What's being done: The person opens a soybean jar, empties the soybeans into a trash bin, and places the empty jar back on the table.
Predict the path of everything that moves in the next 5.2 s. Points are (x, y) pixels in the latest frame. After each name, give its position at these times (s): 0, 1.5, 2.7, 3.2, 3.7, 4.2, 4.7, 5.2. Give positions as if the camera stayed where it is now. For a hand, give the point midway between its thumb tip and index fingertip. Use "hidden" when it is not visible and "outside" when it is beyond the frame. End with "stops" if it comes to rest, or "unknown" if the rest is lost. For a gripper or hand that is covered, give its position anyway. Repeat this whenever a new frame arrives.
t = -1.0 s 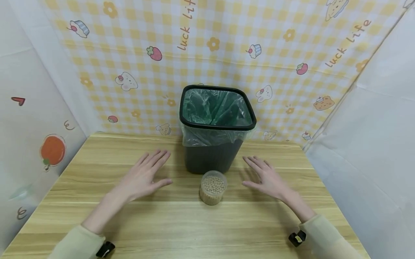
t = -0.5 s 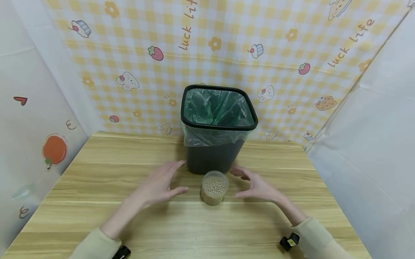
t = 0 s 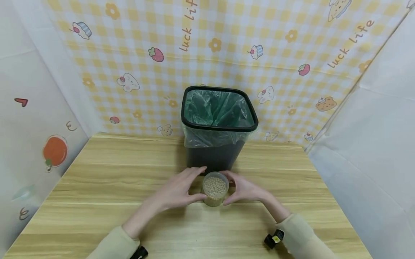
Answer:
clear plastic jar: (215, 191) (216, 183) (215, 173) (218, 170) (217, 187) (214, 183) (215, 175) (215, 174)
round clear jar lid: (215, 184) (215, 180) (214, 171) (219, 165) (217, 181) (211, 180) (212, 172) (211, 170)
left hand: (204, 183) (218, 180) (218, 170) (213, 165) (212, 175) (215, 181) (215, 172) (213, 168)
right hand: (217, 189) (213, 185) (212, 175) (215, 170) (216, 186) (209, 186) (210, 177) (211, 176)

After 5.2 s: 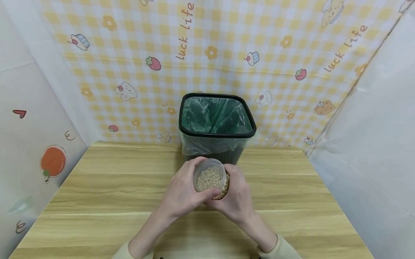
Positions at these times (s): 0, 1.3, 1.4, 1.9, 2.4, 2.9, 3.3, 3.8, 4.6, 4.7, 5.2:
clear plastic jar: (213, 181) (221, 181) (222, 181) (233, 183) (247, 179) (267, 170) (279, 154) (282, 132) (262, 106) (259, 103) (247, 96)
round clear jar lid: (209, 176) (175, 173) (175, 175) (184, 196) (190, 207) (194, 215) (195, 219) (194, 222) stops
left hand: (211, 175) (172, 172) (172, 174) (183, 193) (188, 205) (191, 213) (193, 217) (193, 220) (175, 160) (174, 154) (172, 130)
right hand: (209, 183) (218, 184) (219, 184) (230, 184) (245, 182) (265, 171) (277, 154) (279, 129) (259, 101) (256, 99) (243, 92)

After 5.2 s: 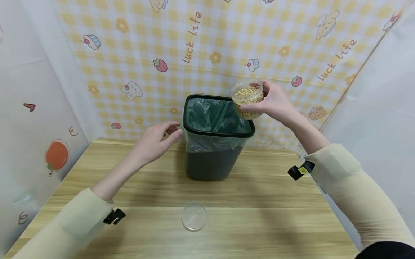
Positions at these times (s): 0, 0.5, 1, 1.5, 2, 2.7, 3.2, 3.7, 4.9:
clear plastic jar: (248, 99) (240, 93) (232, 94) (228, 99) (228, 102) (231, 103) (234, 102) stops
right hand: (244, 95) (236, 90) (227, 92) (222, 98) (223, 101) (225, 103) stops

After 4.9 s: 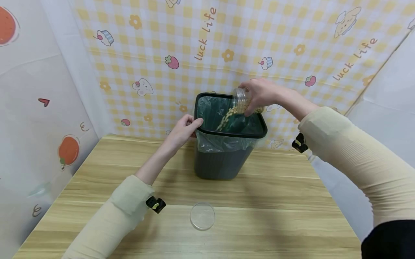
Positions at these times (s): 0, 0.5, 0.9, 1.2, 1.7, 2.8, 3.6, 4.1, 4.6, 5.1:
clear plastic jar: (248, 101) (246, 100) (245, 100) (243, 98) (241, 99) (237, 98) (279, 96) (292, 118) (283, 150) (256, 180)
right hand: (239, 100) (239, 100) (238, 99) (238, 99) (235, 101) (232, 95) (278, 94) (290, 115) (281, 148) (255, 181)

